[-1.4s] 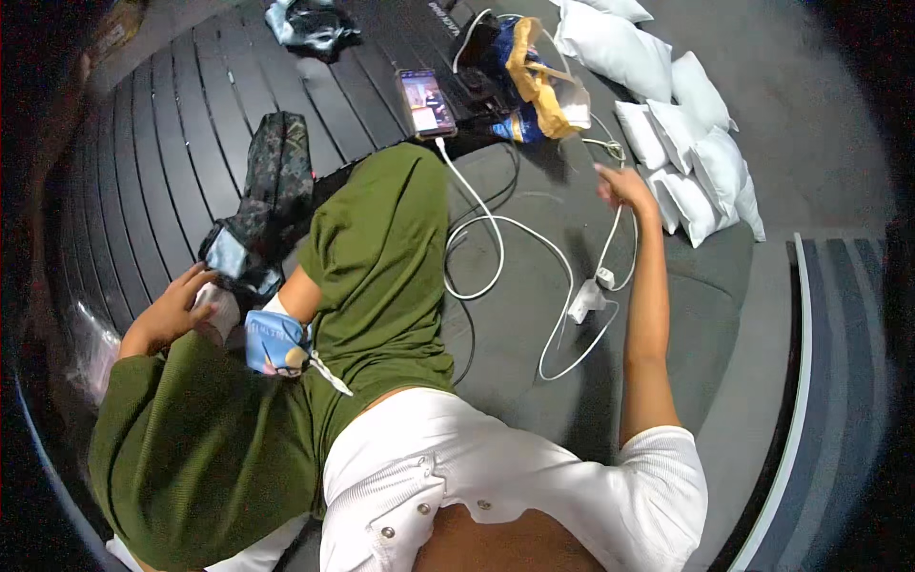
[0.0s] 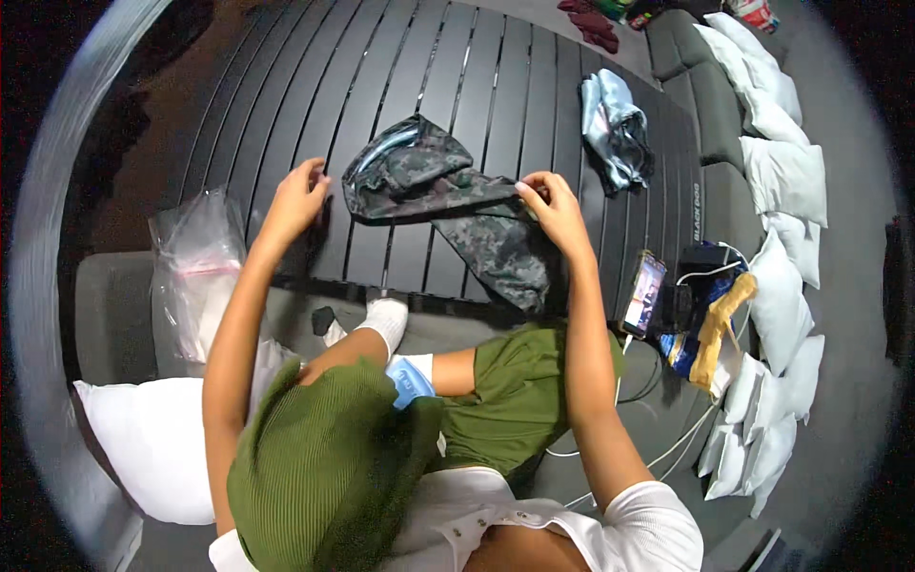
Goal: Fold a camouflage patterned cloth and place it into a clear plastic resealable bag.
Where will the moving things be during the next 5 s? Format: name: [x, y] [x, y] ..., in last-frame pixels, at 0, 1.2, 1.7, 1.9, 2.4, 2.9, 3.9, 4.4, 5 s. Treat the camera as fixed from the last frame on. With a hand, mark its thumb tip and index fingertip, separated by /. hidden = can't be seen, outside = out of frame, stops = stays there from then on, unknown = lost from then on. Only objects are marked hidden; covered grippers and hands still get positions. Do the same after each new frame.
camouflage cloth sleeve with red patch: [450, 203] [426, 224] [423, 231] [422, 228] [370, 207] [416, 218] [424, 234] stops
red thread snips: hidden [530, 274] [553, 242] [556, 245] [563, 252] stops
left hand: [327, 175]/[321, 163] [369, 195]/[363, 190] [365, 195]/[363, 186] [355, 161]/[362, 156] [230, 96]/[248, 67] [290, 173]/[290, 152] [307, 211]/[312, 202] [304, 186]/[311, 202] [311, 191]/[315, 192]
right hand: [523, 185]/[529, 185] [524, 263]/[550, 251] [546, 245]/[566, 233] [484, 238]/[508, 254] [463, 262]/[478, 269] [571, 192]/[564, 207] [601, 184]/[594, 188] [591, 196]/[602, 196] [601, 202]/[614, 198]

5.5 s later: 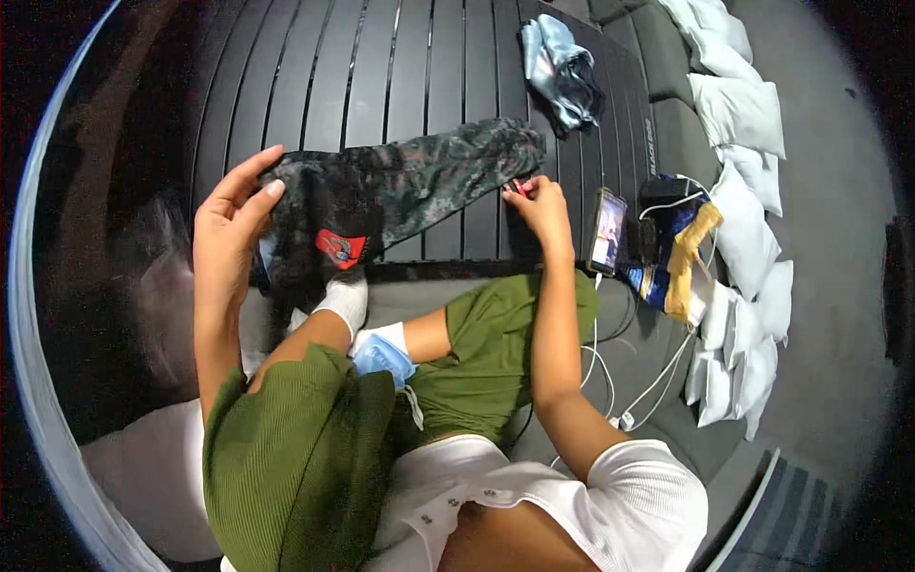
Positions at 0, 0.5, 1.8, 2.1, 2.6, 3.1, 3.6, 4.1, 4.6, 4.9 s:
camouflage cloth sleeve with red patch: [393, 189] [414, 195] [404, 177] [415, 171] [415, 167] [407, 171] [399, 178] stops
red thread snips: [523, 190] [531, 236] [425, 219] [416, 221] [423, 217] [430, 213] [432, 205] [439, 202] [414, 243] [436, 220]
left hand: [278, 184]/[277, 149] [324, 217]/[334, 189] [356, 233]/[347, 170] [361, 237]/[351, 171] [371, 243]/[369, 193] [373, 241]/[371, 182] [372, 229]/[377, 207] [359, 217]/[365, 196] [371, 229]/[366, 180] [367, 227]/[365, 187]
right hand: [509, 196]/[531, 190] [527, 218]/[532, 230] [393, 222]/[406, 210] [382, 218]/[385, 202] [391, 201]/[393, 202] [389, 212]/[389, 207] [401, 189]/[400, 191] [401, 208]/[413, 196] [393, 226]/[392, 210] [407, 203]/[412, 190]

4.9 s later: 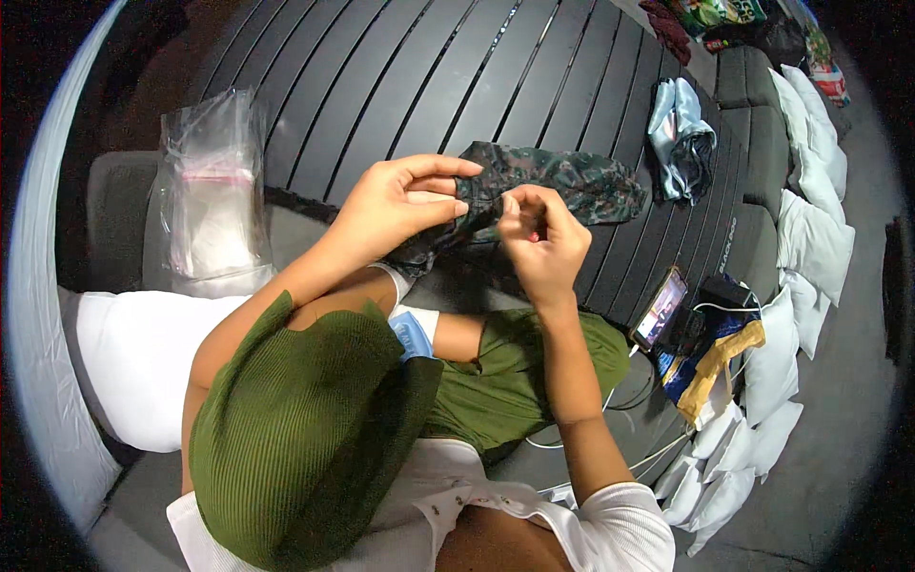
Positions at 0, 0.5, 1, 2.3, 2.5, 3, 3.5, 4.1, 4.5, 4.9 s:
camouflage cloth sleeve with red patch: [503, 177] [508, 181] [507, 176] [512, 174] [511, 171] [515, 170] [516, 171] [512, 186] [507, 192] [525, 186]
red thread snips: [535, 232] [507, 246] [547, 229] [541, 217] [546, 213] [551, 212] [552, 212] [549, 219] [544, 217] [540, 237]
left hand: [459, 208]/[471, 168] [464, 210]/[479, 165] [463, 206]/[475, 181] [473, 210]/[482, 165] [474, 204]/[485, 177] [475, 205]/[488, 185] [498, 228]/[497, 210] [488, 217]/[490, 213] [476, 194]/[479, 197] [497, 196]/[499, 198]
right hand: [505, 201]/[516, 191] [483, 211]/[491, 199] [506, 202]/[510, 191] [492, 207]/[494, 192] [501, 198]/[504, 194] [506, 196]/[507, 193] [505, 204]/[505, 203] [523, 190]/[528, 164] [527, 215]/[531, 193] [524, 249]/[539, 244]

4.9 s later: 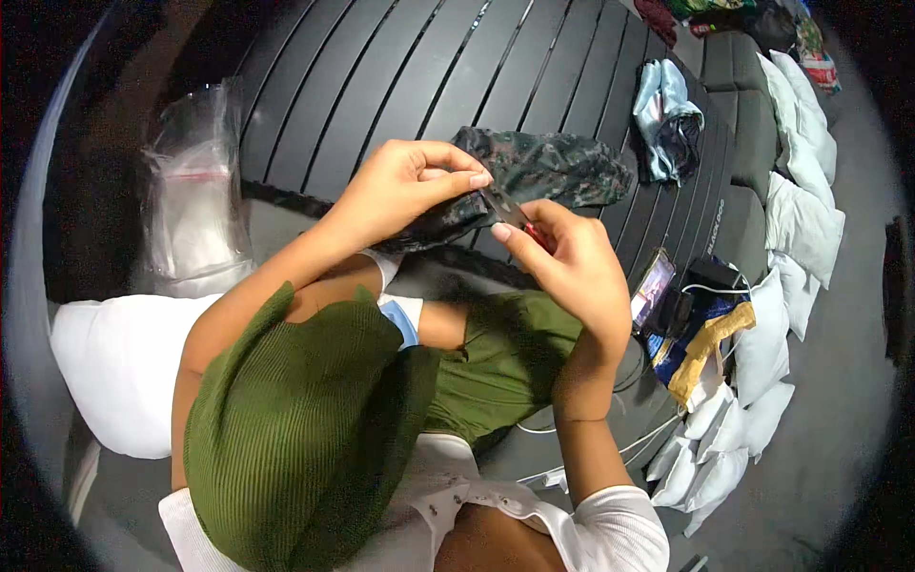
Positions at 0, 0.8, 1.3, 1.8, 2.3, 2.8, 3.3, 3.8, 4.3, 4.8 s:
camouflage cloth sleeve with red patch: [503, 169] [507, 168] [502, 169] [504, 171] [509, 171] [508, 171] [507, 171] [476, 190] stops
red thread snips: [520, 220] [495, 219] [478, 217] [490, 223] [485, 219] [482, 220] [487, 224] [522, 222] [547, 198] [550, 228]
left hand: [474, 179]/[477, 181] [456, 189]/[463, 181] [452, 191]/[456, 186] [464, 182]/[469, 180] [465, 186]/[473, 183] [466, 181]/[472, 188] [466, 177]/[471, 181] [449, 169]/[439, 171] [327, 78]/[325, 105] [382, 121]/[369, 153]
right hand: [505, 233]/[519, 227] [456, 220]/[487, 228] [448, 220]/[483, 228] [476, 224]/[509, 242] [471, 213]/[505, 232] [468, 217]/[500, 228] [473, 214]/[499, 226] [513, 208]/[530, 228] [539, 190]/[541, 197] [570, 194]/[562, 204]

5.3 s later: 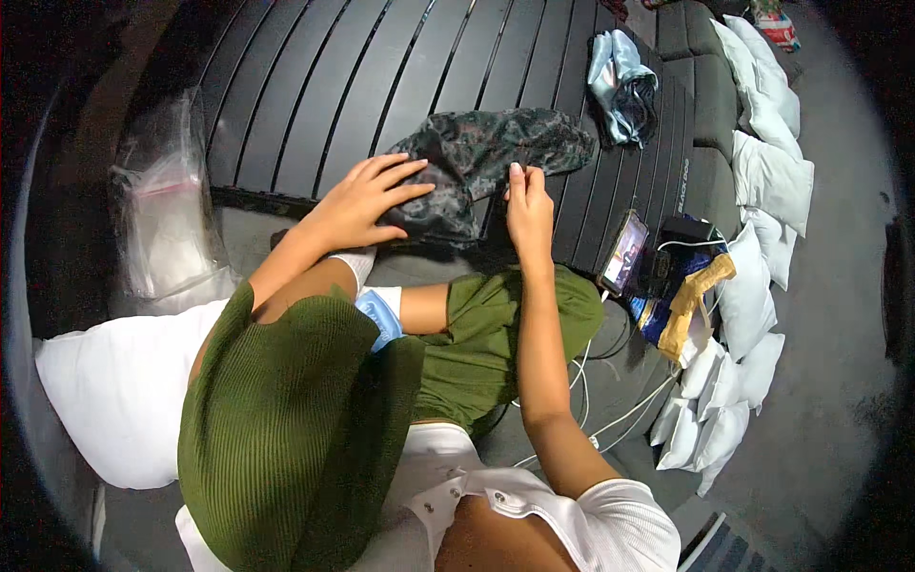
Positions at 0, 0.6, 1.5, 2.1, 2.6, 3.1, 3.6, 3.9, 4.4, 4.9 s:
camouflage cloth sleeve with red patch: [460, 164] [462, 164] [469, 156] [435, 143] [410, 128] [417, 129] [407, 137] [409, 144] [397, 136] [386, 133]
red thread snips: [518, 186] [539, 213] [554, 208] [554, 221] [568, 222] stops
left hand: [400, 233]/[430, 185] [401, 211]/[422, 184] [390, 172]/[409, 159] [325, 109]/[362, 107] [284, 101]/[281, 94] [329, 132]/[307, 147] [248, 93]/[268, 111] [275, 99]/[305, 120] [231, 95]/[253, 92] [214, 93]/[234, 86]
right hand: [518, 168]/[520, 178] [545, 176]/[551, 203] [539, 177]/[556, 199] [554, 191]/[567, 210] [587, 179]/[596, 195] [575, 148]/[566, 162] [590, 141]/[577, 133] [584, 142]/[571, 135] stops

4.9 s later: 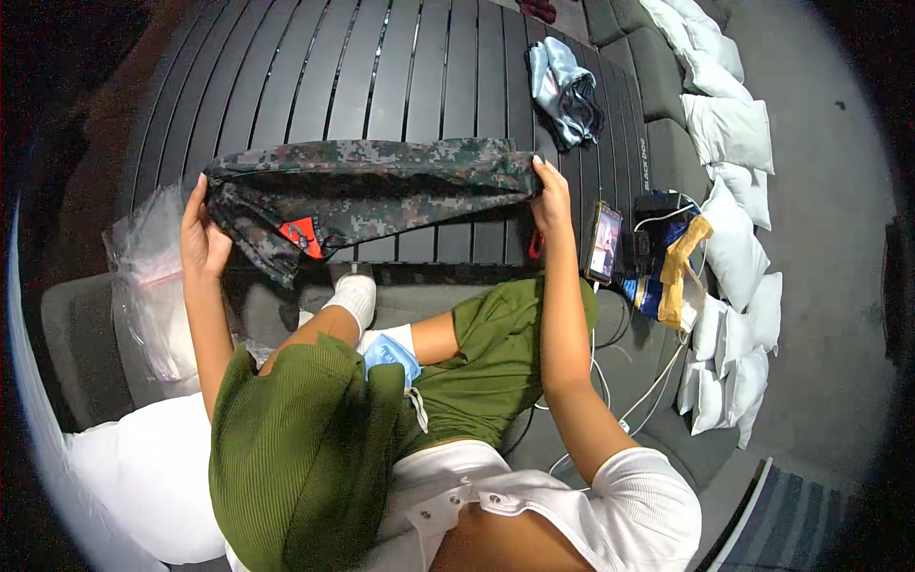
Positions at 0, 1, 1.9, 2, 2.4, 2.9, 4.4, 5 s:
camouflage cloth sleeve with red patch: [365, 189] [358, 188] [391, 197] [354, 194] [334, 191] [347, 184] [335, 190] [339, 189]
left hand: [201, 180]/[217, 170] [176, 179]/[171, 163] [364, 181]/[365, 166] [418, 201]/[419, 183] [447, 210]/[446, 188] [414, 182]/[410, 173] [443, 201]/[438, 186] [429, 179]/[428, 178]
right hand: [538, 157]/[524, 155] [561, 166]/[539, 165] [537, 165]/[504, 170] [519, 165]/[485, 171] [494, 178]/[463, 182] stops

